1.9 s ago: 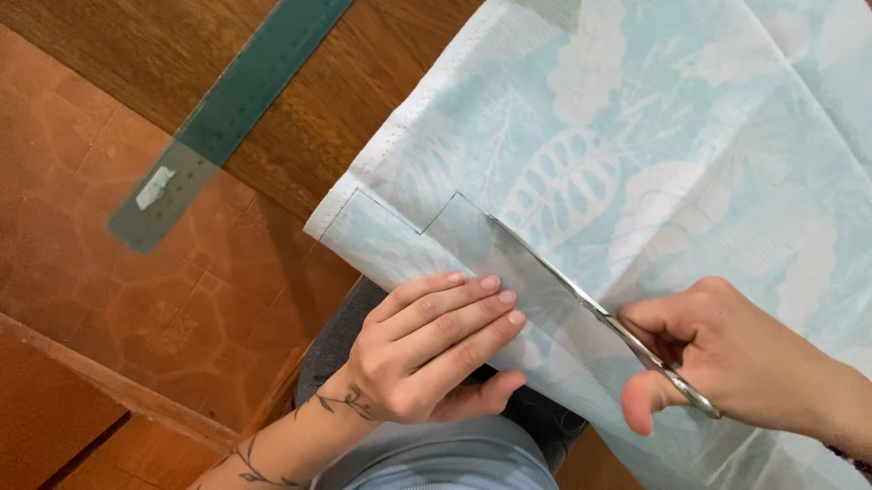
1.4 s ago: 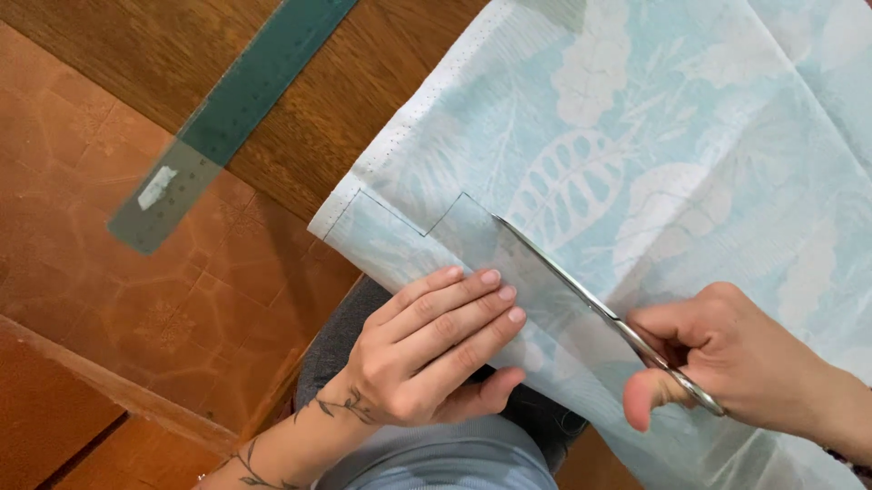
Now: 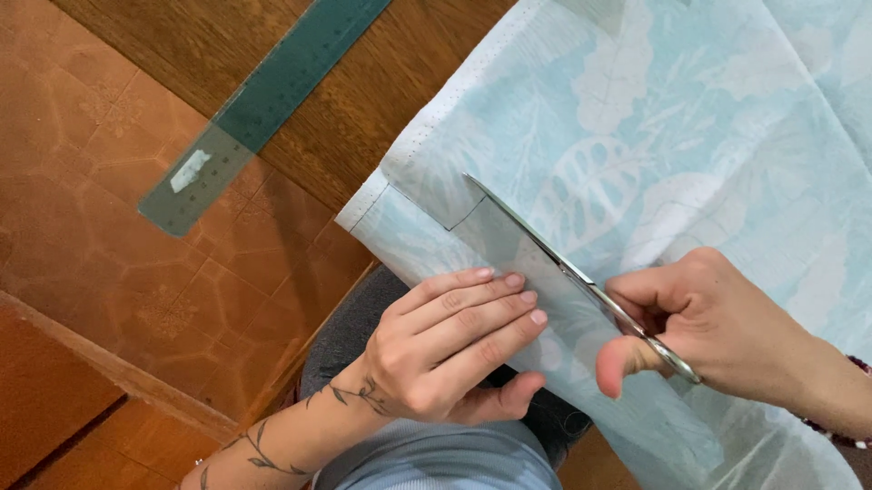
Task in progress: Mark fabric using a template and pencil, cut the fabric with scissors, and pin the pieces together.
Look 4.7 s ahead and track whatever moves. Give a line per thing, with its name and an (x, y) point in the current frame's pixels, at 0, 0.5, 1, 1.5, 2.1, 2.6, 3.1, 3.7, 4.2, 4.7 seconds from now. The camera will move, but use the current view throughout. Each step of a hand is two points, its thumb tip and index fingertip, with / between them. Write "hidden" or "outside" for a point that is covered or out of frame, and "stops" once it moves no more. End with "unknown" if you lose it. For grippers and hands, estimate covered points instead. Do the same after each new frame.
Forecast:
metal scissors: (579, 278) (557, 260) (533, 250) (519, 229) (538, 253) outside outside outside outside outside
small marked blue leaf-print fabric piece: (545, 357) (550, 369) (543, 387) (583, 403) (630, 441) (630, 441) outside outside outside outside
left hand: (542, 380)/(542, 321) (539, 388)/(536, 327) (529, 395)/(532, 335) (551, 397)/(558, 343) (590, 387)/(581, 383) (637, 401)/(675, 354) (667, 477)/(627, 483) outside outside outside
right hand: (584, 380)/(664, 343) (559, 378)/(643, 321) (529, 355)/(626, 303) (517, 329)/(625, 278) (532, 339)/(651, 302) (822, 446)/(857, 451) outside outside outside outside

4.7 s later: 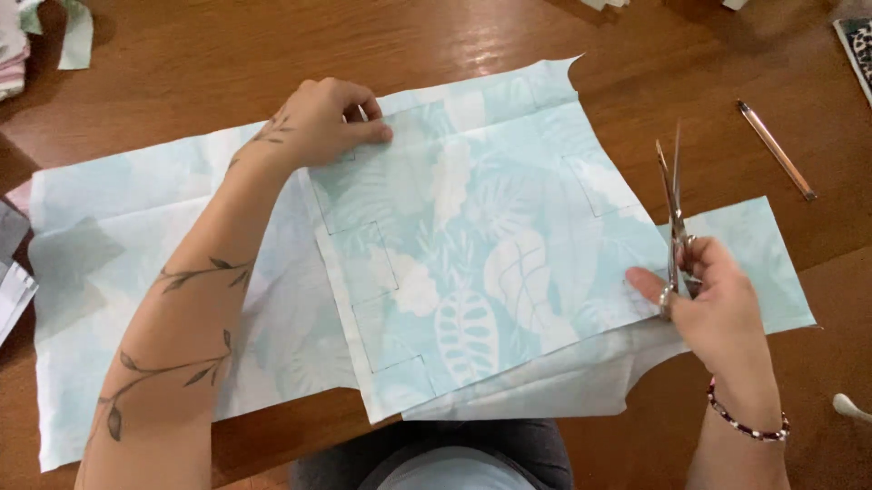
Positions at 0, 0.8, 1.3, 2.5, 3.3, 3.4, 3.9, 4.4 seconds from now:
metal scissors: (676, 225) (658, 230) (655, 228) (664, 233) (681, 224) (710, 215) (667, 105) (653, 78)
small marked blue leaf-print fabric piece: (480, 252) (471, 231) (473, 233) (472, 243) stops
left hand: (388, 131)/(373, 131) (377, 121)/(361, 116) (371, 125)/(363, 120) (377, 127)/(365, 119) (386, 129)/(373, 110) (430, 160)/(424, 123) (535, 263)/(545, 170) (504, 237)/(506, 140)
right hand: (631, 276)/(666, 263) (637, 272)/(680, 264) (641, 270)/(678, 270) (645, 272)/(680, 271) (652, 273)/(695, 261) (669, 264)/(708, 254) (646, 159)/(686, 156) (663, 122)/(678, 122)

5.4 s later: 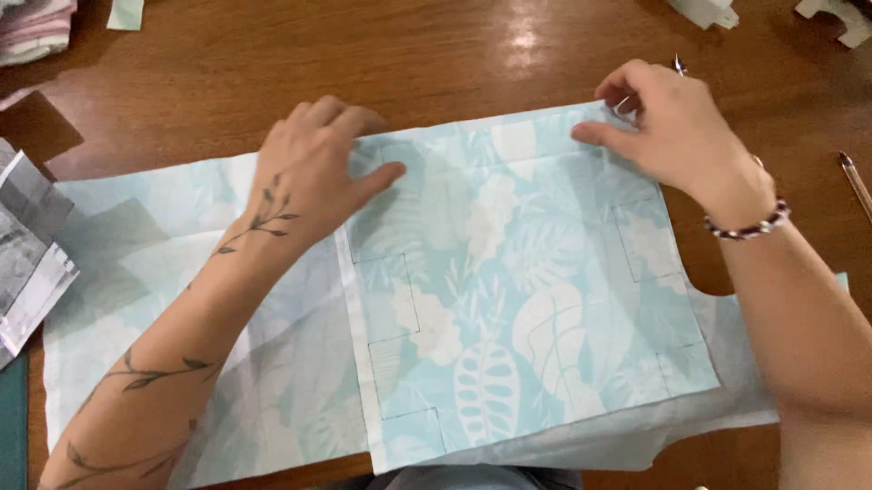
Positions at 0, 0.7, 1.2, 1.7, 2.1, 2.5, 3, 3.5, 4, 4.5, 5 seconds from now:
small marked blue leaf-print fabric piece: (525, 286) (512, 278) (507, 275) (508, 272) (506, 271) (508, 271) (508, 271) (510, 273) (506, 274) (509, 274) (506, 293)
left hand: (400, 168)/(382, 132) (363, 154)/(347, 154) (362, 153)/(349, 155) (362, 153)/(350, 157) (361, 153)/(349, 157) (360, 150)/(346, 157) (360, 148)/(348, 157) (361, 148)/(348, 157) (360, 152)/(344, 155) (356, 152)/(344, 156) (580, 342)/(562, 222)
right hand: (578, 136)/(604, 104) (579, 120)/(593, 120) (581, 119)/(595, 118) (582, 118)/(596, 115) (581, 120)/(596, 116) (581, 120)/(598, 118) (580, 119)/(598, 117) (581, 121)/(598, 115) (573, 146)/(551, 133) (490, 260)/(500, 150) (513, 233)/(505, 158)

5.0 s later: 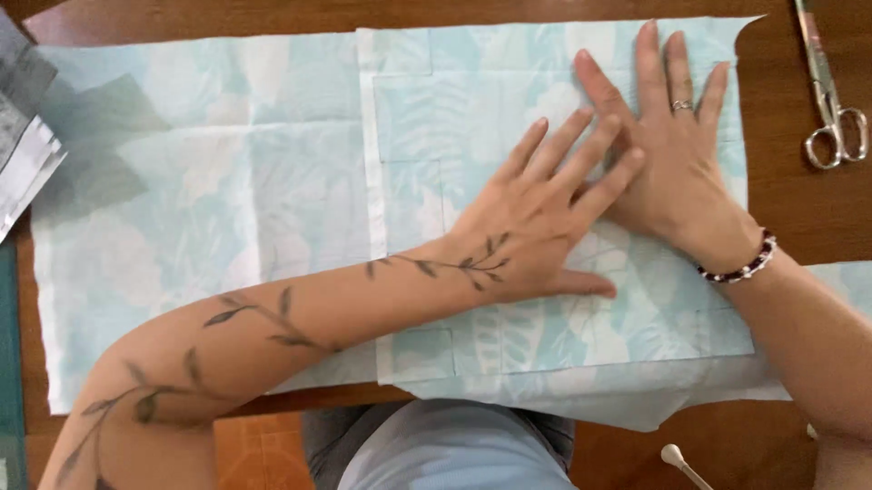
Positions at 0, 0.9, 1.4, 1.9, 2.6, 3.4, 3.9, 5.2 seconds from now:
small marked blue leaf-print fabric piece: (556, 201) (556, 201) (556, 201) (556, 201) (556, 201) (556, 201) (556, 201) (533, 218)
left hand: (624, 289)/(639, 148) (489, 373)/(511, 221) (667, 281)/(695, 245) (694, 241)/(689, 171) (681, 264)/(743, 126) (691, 259)/(753, 118) (696, 247)/(750, 117) (696, 237)/(742, 115)
right hand: (571, 157)/(583, 61) (562, 188)/(591, 68) (641, 121)/(623, 52) (697, 64)/outside (700, 250)/(731, 177) (745, 280)/(795, 248) (726, 254)/(781, 239) (744, 209)/(742, 231)

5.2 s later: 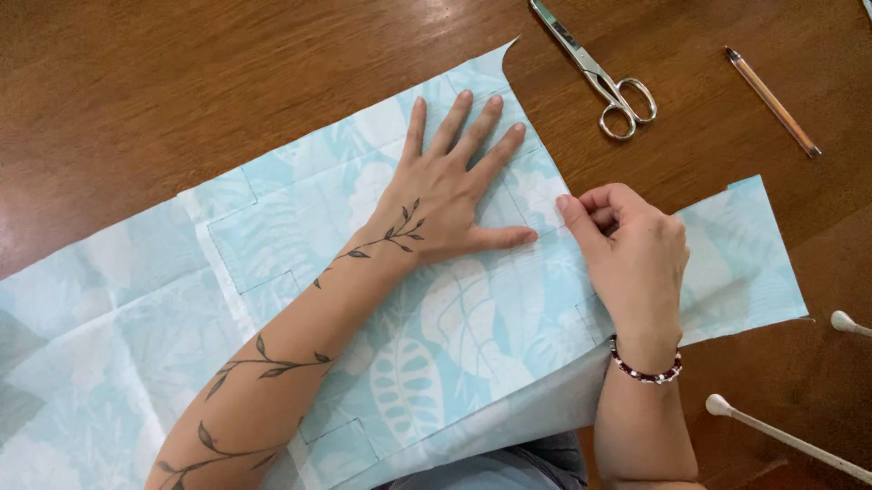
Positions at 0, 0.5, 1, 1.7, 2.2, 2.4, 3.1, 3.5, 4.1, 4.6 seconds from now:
small marked blue leaf-print fabric piece: (402, 275) (402, 273) (432, 269) stops
translucent plastic pin box: hidden hidden hidden outside outside outside outside outside outside (341, 147)
translucent plastic box lid with hang tab: hidden hidden hidden outside outside outside outside outside (466, 26) (363, 148)
left hand: (534, 240)/(522, 125) (535, 245)/(521, 128) (537, 242)/(522, 128) (508, 207)/(497, 175) (341, 293)/(298, 191) (333, 289)/(282, 185) (332, 294)/(271, 175) (347, 292)/(273, 176) (388, 311)/(354, 219) (318, 220)/(292, 165)
right hand: (564, 199)/(579, 215) (563, 197)/(578, 216) (551, 212)/(582, 197) (408, 163)/(380, 123) (407, 222)/(369, 137) (412, 224)/(375, 136) (413, 225)/(382, 133) (405, 226)/(375, 131) outside (344, 201)/(284, 155)

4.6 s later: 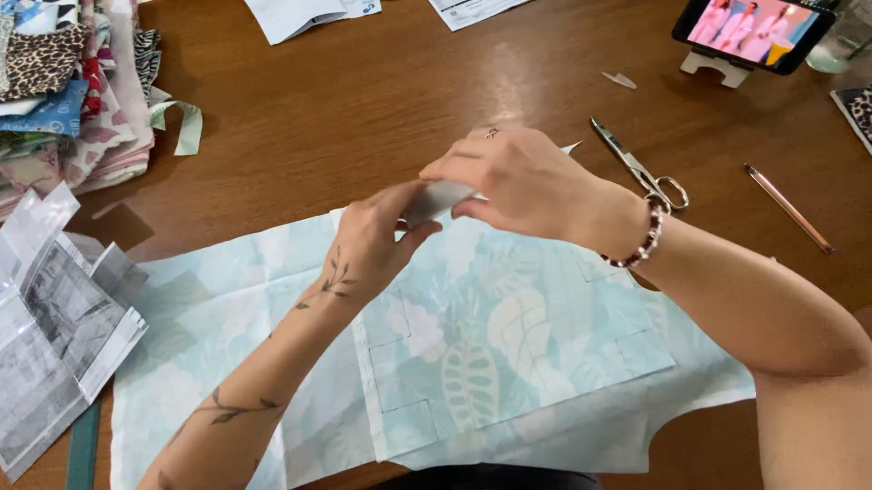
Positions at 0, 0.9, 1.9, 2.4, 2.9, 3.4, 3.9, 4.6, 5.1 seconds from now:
translucent plastic pin box: (436, 200) (422, 223) (428, 211) (407, 190) (381, 122) stops
translucent plastic box lid with hang tab: (466, 192) (625, 134) (658, 137) stops
small bunch of sewing pins: hidden hidden (448, 191) (459, 176) (468, 265) (483, 278) stops
single sewing pin: hidden hidden hidden hidden hidden (589, 160) (554, 192) (539, 192) (534, 192)
left hand: (434, 228)/(429, 188) (413, 260)/(409, 233) (405, 252)/(398, 222) (408, 223)/(396, 192) (398, 150)/(382, 135) (445, 190)/(452, 171) (531, 208)/(530, 204) (536, 211)/(521, 167) (535, 210)/(524, 170)
right hand: (458, 214)/(431, 179) (602, 150)/(603, 121) (452, 195)/(442, 192) (462, 182)/(450, 176) (489, 268)/(472, 271) (591, 172)/(589, 163) (561, 198)/(557, 191) (544, 193)/(544, 192) (540, 193)/(541, 196)

